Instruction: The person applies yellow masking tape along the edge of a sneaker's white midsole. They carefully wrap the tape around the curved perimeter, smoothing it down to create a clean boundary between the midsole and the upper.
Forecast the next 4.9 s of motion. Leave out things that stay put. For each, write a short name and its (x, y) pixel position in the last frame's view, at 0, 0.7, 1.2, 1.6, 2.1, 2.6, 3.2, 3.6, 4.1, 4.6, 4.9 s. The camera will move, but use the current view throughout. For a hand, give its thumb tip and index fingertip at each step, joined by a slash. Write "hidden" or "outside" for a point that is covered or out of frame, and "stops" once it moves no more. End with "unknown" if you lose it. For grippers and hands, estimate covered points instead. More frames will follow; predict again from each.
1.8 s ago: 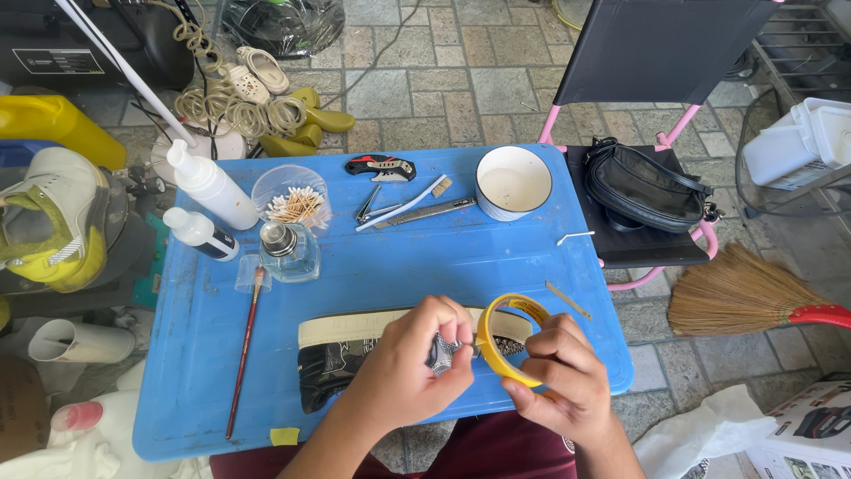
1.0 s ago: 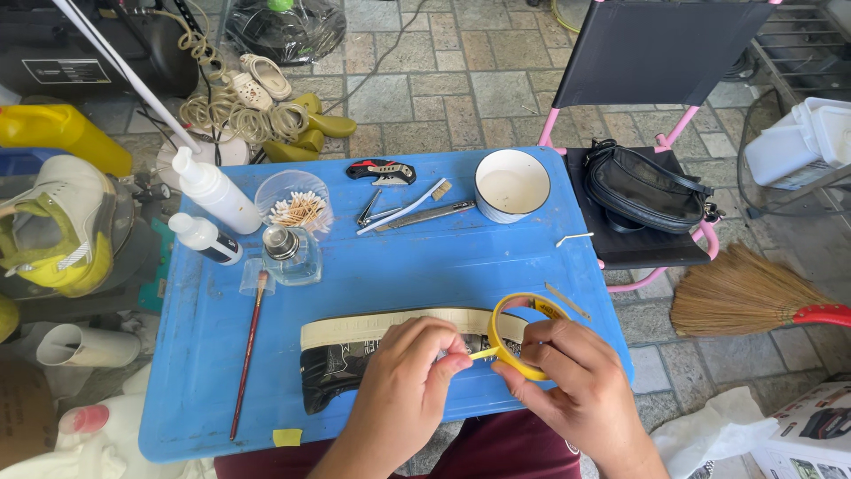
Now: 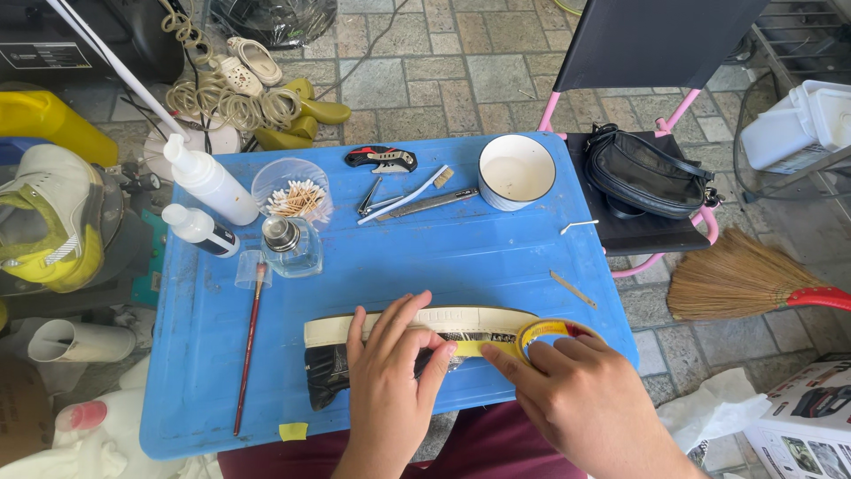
left hand: (451, 345)/(434, 349) (453, 343)/(435, 352) (453, 342)/(435, 351) (452, 343)/(436, 351) (453, 342)/(435, 351) (452, 343)/(432, 351) (448, 343)/(432, 350) (445, 341)/(426, 354) (435, 336)/(417, 349) (467, 331)/(456, 293) (465, 330)/(456, 297)
right hand: (523, 390)/(485, 343) (514, 390)/(480, 337) (515, 387)/(479, 335) (513, 386)/(478, 334) (513, 384)/(479, 334) (509, 382)/(477, 331) (508, 382)/(477, 332) (508, 380)/(477, 331) (509, 383)/(479, 330) (509, 381)/(479, 328) (516, 389)/(496, 342)

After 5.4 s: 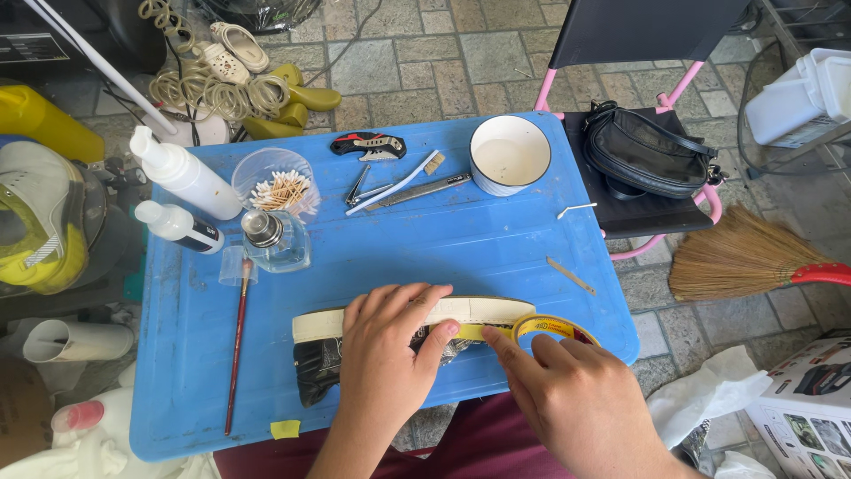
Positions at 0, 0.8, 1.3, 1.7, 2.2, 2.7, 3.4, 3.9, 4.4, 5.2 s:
yellow masking tape roll: (555, 343) (557, 346) (555, 348) (558, 346) (564, 345) (561, 344) (563, 341) (578, 339) stops
left hand: (456, 323)/(444, 290) (455, 323)/(443, 290) (477, 323)/(463, 290) (476, 321)/(461, 289) (475, 319)/(459, 288) (475, 319)/(458, 286) (495, 320)/(485, 287) stops
right hand: (514, 374)/(488, 326) (514, 373)/(486, 321) (502, 372)/(494, 325) (518, 370)/(505, 326) (525, 373)/(503, 322) (522, 367)/(498, 318) (531, 374)/(524, 334) (539, 364)/(521, 330) (538, 362)/(519, 321) (537, 360)/(519, 321)

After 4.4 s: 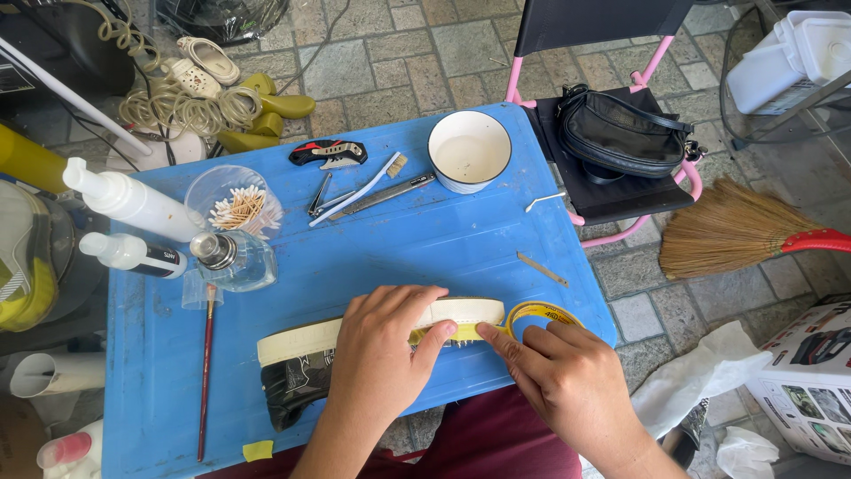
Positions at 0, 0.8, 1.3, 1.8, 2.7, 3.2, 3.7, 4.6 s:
yellow masking tape roll: (545, 330) (543, 333) (539, 335) (538, 338) (528, 333) (528, 335) (524, 337) (514, 344)
left hand: (453, 324)/(441, 291) (455, 324)/(440, 293) (455, 323)/(441, 293) (451, 324)/(457, 292) (464, 316)/(473, 288) (463, 314)/(470, 286) (464, 314)/(472, 289) (474, 320)/(467, 289)
right hand: (505, 363)/(480, 323) (504, 360)/(480, 323) (503, 358)/(481, 323) (505, 356)/(481, 330) (499, 352)/(495, 321) (496, 348)/(492, 320) (491, 348)/(491, 323) (492, 356)/(488, 321)

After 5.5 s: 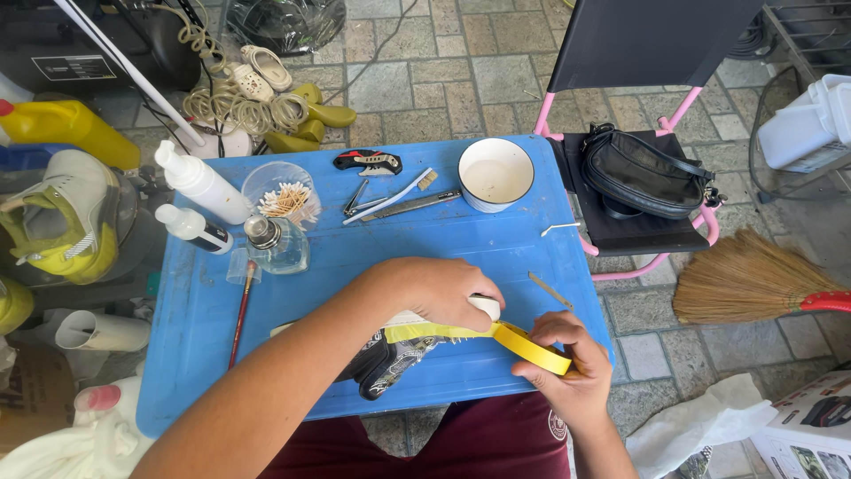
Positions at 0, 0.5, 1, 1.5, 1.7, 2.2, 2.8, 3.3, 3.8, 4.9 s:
yellow masking tape roll: (532, 349) (518, 381) (493, 409) (528, 409) (531, 426) (532, 418) (521, 424) (517, 423) stops
black patterned sneaker with white midsole: (388, 349) (393, 420) (408, 452) (429, 457) (430, 461) (435, 460) (429, 460) (422, 457) stops
left hand: (483, 328)/(493, 312) (427, 382)/(466, 333) (421, 420)/(446, 371) (445, 419)/(472, 367) (444, 421)/(477, 364) (450, 423)/(480, 369) (454, 416)/(468, 371) (434, 421)/(456, 379) (429, 417)/(451, 379) (427, 410)/(449, 380)
right hand: (515, 366)/(542, 344) (537, 355)/(517, 356) (480, 387)/(503, 387) (508, 390)/(548, 390) (508, 395)/(556, 398) (512, 393)/(557, 396) (504, 397)/(549, 402) (501, 400)/(548, 407) (497, 405)/(539, 407) (503, 397)/(547, 401)

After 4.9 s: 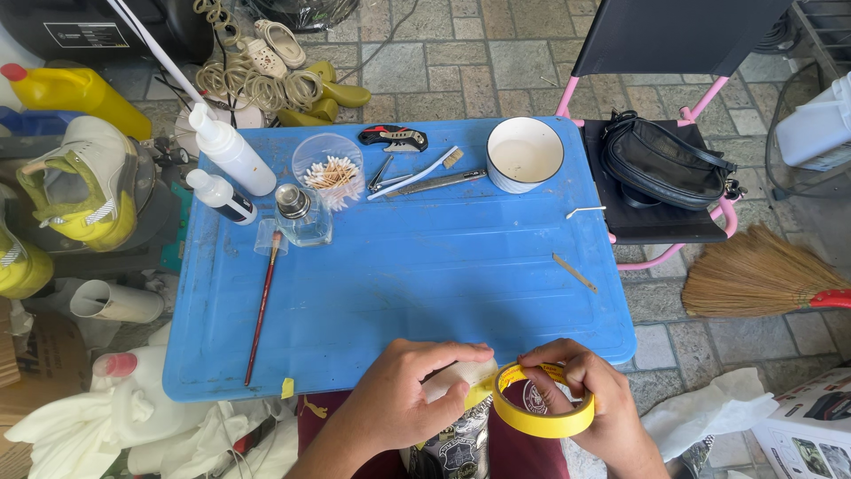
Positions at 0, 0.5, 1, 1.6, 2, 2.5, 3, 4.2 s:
yellow masking tape roll: (543, 399) (538, 399) (520, 410) (520, 409) (529, 407) (528, 405) (527, 402) (486, 418)
black patterned sneaker with white midsole: (452, 428) (448, 428) (437, 431) (439, 428) (443, 428) (443, 426) (442, 427) (424, 426)
left hand: (462, 384)/(484, 356) (476, 386)/(484, 355) (446, 389)/(462, 361) (445, 383)/(463, 358) (451, 383)/(471, 360) (448, 384)/(469, 360) (451, 384)/(470, 359) (424, 383)/(427, 361)
right hand: (531, 378)/(577, 383) (526, 376)/(571, 380) (512, 396)/(544, 399) (519, 423)/(497, 383) (547, 423)/(502, 386) (539, 420)/(501, 386) (536, 417)/(508, 392) (537, 464)/(519, 410)

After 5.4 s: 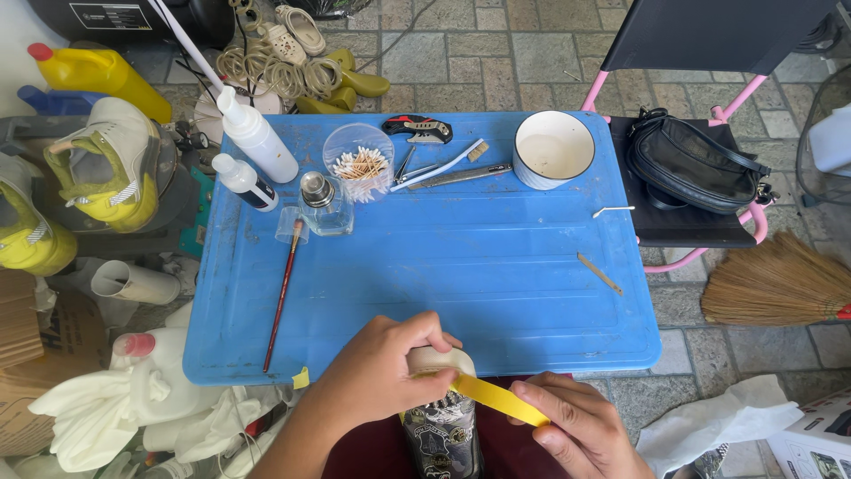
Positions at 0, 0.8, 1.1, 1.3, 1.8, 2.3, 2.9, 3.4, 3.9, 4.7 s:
left hand: (453, 377)/(436, 351) (438, 381)/(425, 357) (443, 381)/(425, 357) (445, 379)/(425, 358) (443, 378)/(437, 353) (428, 391)/(433, 366) (435, 386)/(436, 366) stops
right hand: (537, 435)/(518, 381) (541, 425)/(517, 376) (538, 414)/(512, 369) (535, 410)/(507, 365) (536, 403)/(510, 358) (535, 422)/(516, 383) (521, 422)/(501, 394) (519, 404)/(495, 381) (516, 395)/(488, 375) (506, 376)/(478, 366)

